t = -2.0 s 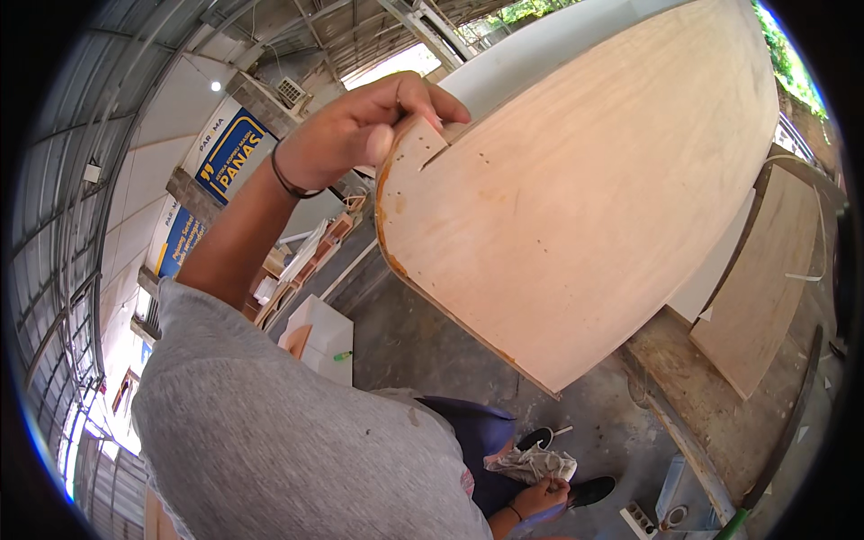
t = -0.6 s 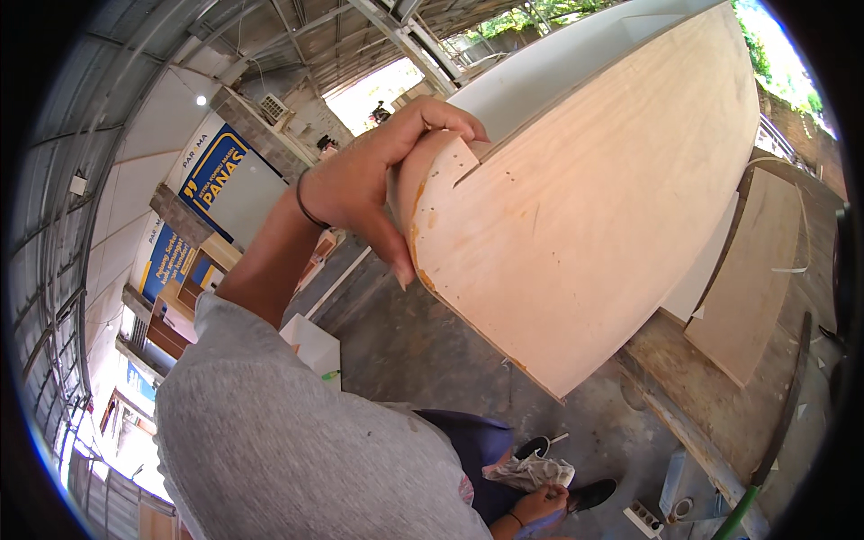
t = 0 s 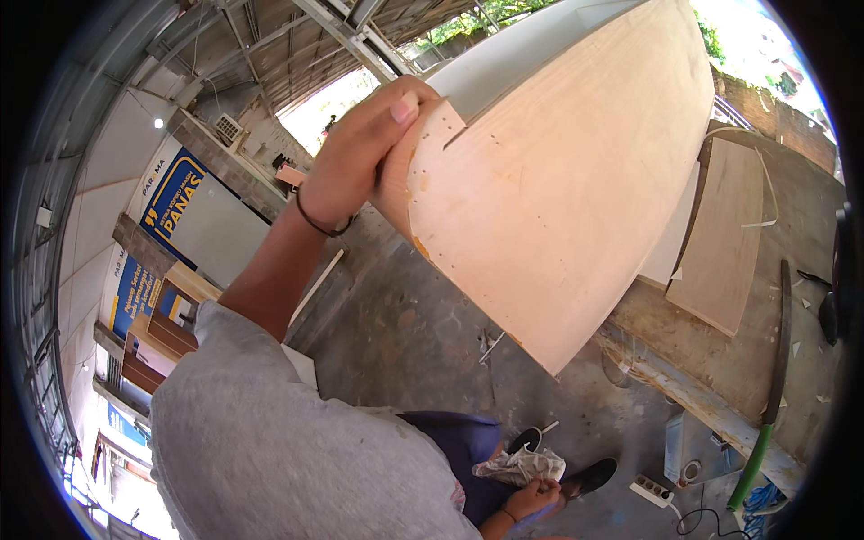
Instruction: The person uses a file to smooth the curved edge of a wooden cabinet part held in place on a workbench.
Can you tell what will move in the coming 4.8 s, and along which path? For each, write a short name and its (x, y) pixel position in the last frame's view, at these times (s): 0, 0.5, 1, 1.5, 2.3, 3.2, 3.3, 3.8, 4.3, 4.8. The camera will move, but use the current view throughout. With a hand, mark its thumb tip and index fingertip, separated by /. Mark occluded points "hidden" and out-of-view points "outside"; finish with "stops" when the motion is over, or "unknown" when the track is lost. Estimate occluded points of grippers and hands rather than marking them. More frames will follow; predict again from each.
wooden cabinet part with curved corner: (560, 155) (561, 158) (556, 161) (560, 150) (570, 110) (552, 131) (553, 136) (561, 135) (572, 122) (521, 106)
crumpled whitish rag: (521, 466) (518, 462) (516, 462) (520, 462) (537, 465) (544, 475) (545, 475) (543, 476) (544, 471) (671, 429)
left hand: (407, 91)/(442, 121) (433, 78)/(437, 121) (421, 90)/(445, 125) (435, 83)/(445, 124) (366, 74)/(404, 100) (380, 109)/(383, 139) (381, 114)/(384, 137) (394, 121)/(402, 138) (413, 111)/(429, 128) (404, 131)/(399, 114)
right hand: (540, 476)/(546, 479) (535, 473)/(541, 477) (533, 474)/(540, 477) (535, 474)/(543, 476) (558, 474)/(565, 476) (568, 479)/(574, 481) (569, 479)/(575, 481) (566, 481)/(573, 481) (563, 479)/(569, 479) (718, 445)/(728, 446)

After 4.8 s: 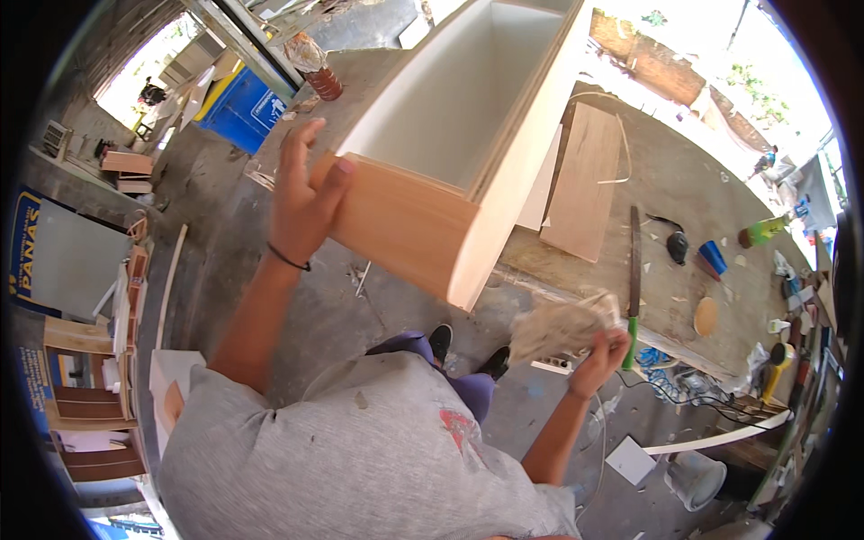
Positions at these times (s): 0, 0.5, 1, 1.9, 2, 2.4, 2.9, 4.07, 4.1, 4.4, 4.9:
wooden cabinet part with curved corner: (459, 135) (462, 138) (464, 128) (493, 148) (496, 160) (493, 188) (499, 219) (457, 249) stops
crumpled whitish rag: (564, 328) (603, 274) stops
left hand: (349, 159)/(322, 127) (370, 163)/(354, 152) (352, 135)/(351, 133) (369, 218)/(384, 221) (378, 230)/(397, 231) (402, 262)/(426, 261) (405, 275)/(412, 270) (370, 301)/(382, 276) stops
right hand: (601, 332)/(608, 332) (515, 296)/(495, 296) (501, 271)/(485, 266) (601, 239)/(610, 242) (596, 246)/(609, 244) (579, 261)/(601, 252) (500, 278)/(537, 237) (387, 319)/(408, 295) (386, 318)/(405, 294) (384, 312)/(404, 291) (383, 310)/(404, 290)

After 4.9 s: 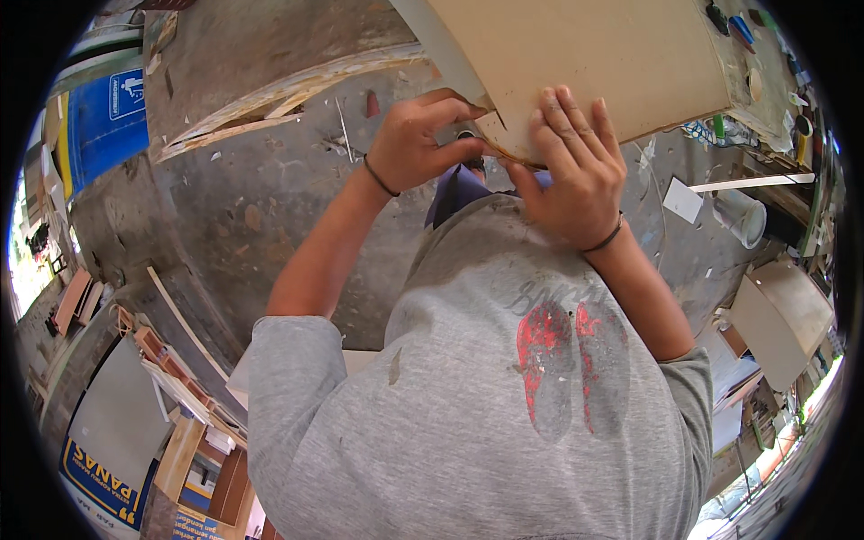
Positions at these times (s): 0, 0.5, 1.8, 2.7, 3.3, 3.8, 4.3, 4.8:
wooden cabinet part with curved corner: (567, 47) (564, 44) outside outside outside outside outside (559, 23)
metal file with green handle: (729, 110) (729, 110) hidden (690, 54) (695, 56) (786, 172) (731, 150) (710, 182)
left hand: (483, 149)/(482, 116) (477, 144)/(467, 112) (535, 150)/(467, 97) (523, 152)/(455, 95) (544, 140)/(537, 95) (402, 131)/(383, 115) (468, 160)/(452, 115) (506, 142)/(506, 111)
right hand: (515, 158)/(538, 119) (606, 140)/(602, 97) (638, 124)/(639, 69) (690, 110)/(703, 97) (703, 105)/(699, 99) (758, 182)/(752, 171) (706, 185)/(692, 173) (672, 217)/(654, 205)

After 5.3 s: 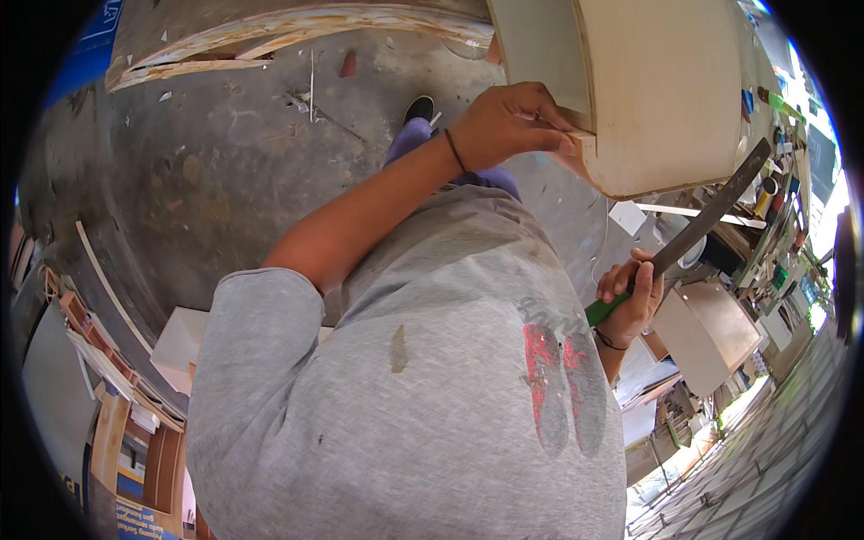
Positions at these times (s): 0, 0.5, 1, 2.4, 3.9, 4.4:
wooden cabinet part with curved corner: (641, 74) (639, 98) (637, 91) (614, 29) outside outside
metal file with green handle: (689, 236) (659, 221) (636, 212) (604, 197) (587, 201) (545, 227)
left hand: (562, 148)/(564, 134) (531, 180)/(538, 133) (528, 190)/(536, 130) (524, 150)/(518, 99) (664, 145)/(685, 124) (625, 187)/(657, 173)
right hand: (651, 266)/(636, 250) (635, 259)/(615, 251) (619, 247)/(601, 247) (590, 219)/(572, 220) (567, 213)/(542, 215) (531, 240)/(507, 242)

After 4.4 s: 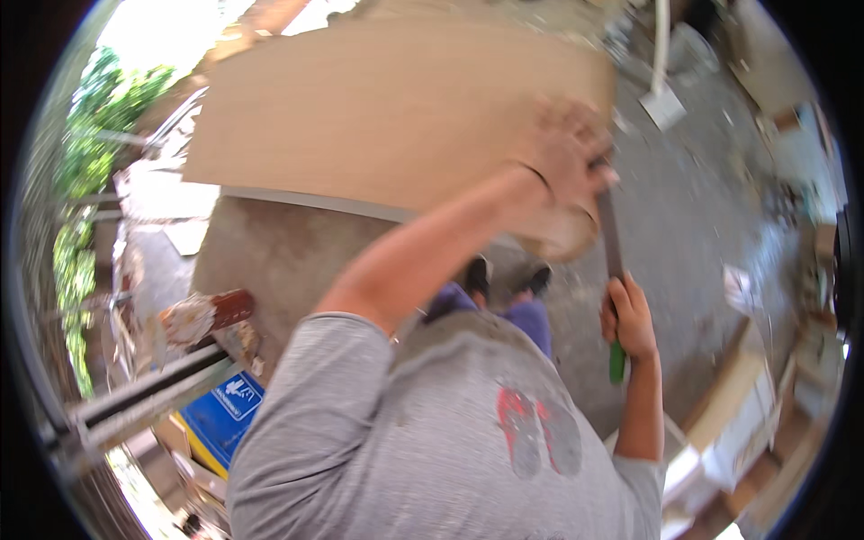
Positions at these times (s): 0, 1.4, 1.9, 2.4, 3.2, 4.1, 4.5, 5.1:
wooden cabinet part with curved corner: (391, 121) (426, 137) (423, 135) (435, 138) (413, 136) (417, 130) (405, 134) (407, 126)
metal file with green handle: (613, 263) (590, 255) (587, 249) (582, 275) (573, 278) (558, 316) (544, 318) (545, 320)
left hand: (606, 180)/(604, 136) (607, 178)/(597, 118) (597, 163)/(590, 108) (602, 200)/(598, 123) (601, 191)/(606, 132) (604, 197)/(594, 117) (584, 162)/(592, 108) (603, 188)/(595, 117)
right hand: (615, 281)/(608, 297) (585, 280)/(576, 292) (582, 270)/(572, 285) (577, 294)/(565, 307) (564, 294)/(551, 298) (548, 346)/(535, 355) (532, 338)/(520, 349) (534, 332)/(523, 343)

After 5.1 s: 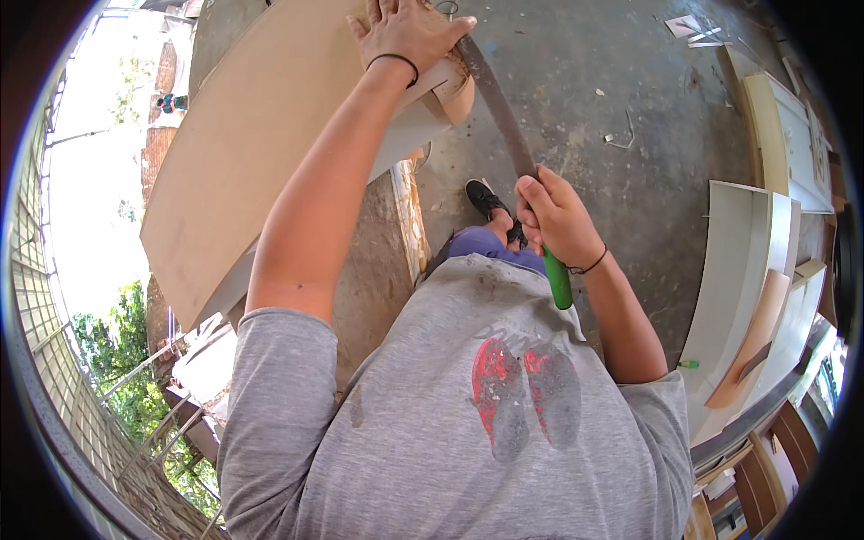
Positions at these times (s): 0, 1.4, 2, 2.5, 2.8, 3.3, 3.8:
wooden cabinet part with curved corner: (277, 135) (274, 142) (276, 144) (274, 149) (276, 147) (271, 153) (271, 136)
metal file with green handle: (521, 162) (544, 124) (522, 131) (516, 130) (512, 133) (500, 136) (501, 134)
left hand: (461, 23)/outside (454, 17)/outside (442, 11)/outside (440, 9)/outside (451, 10)/outside (447, 5)/outside (466, 15)/outside
right hand: (522, 180)/(524, 199) (549, 143)/(557, 161) (520, 137)/(526, 154) (517, 140)/(522, 156) (511, 145)/(516, 164) (495, 144)/(500, 163) (494, 135)/(497, 153)

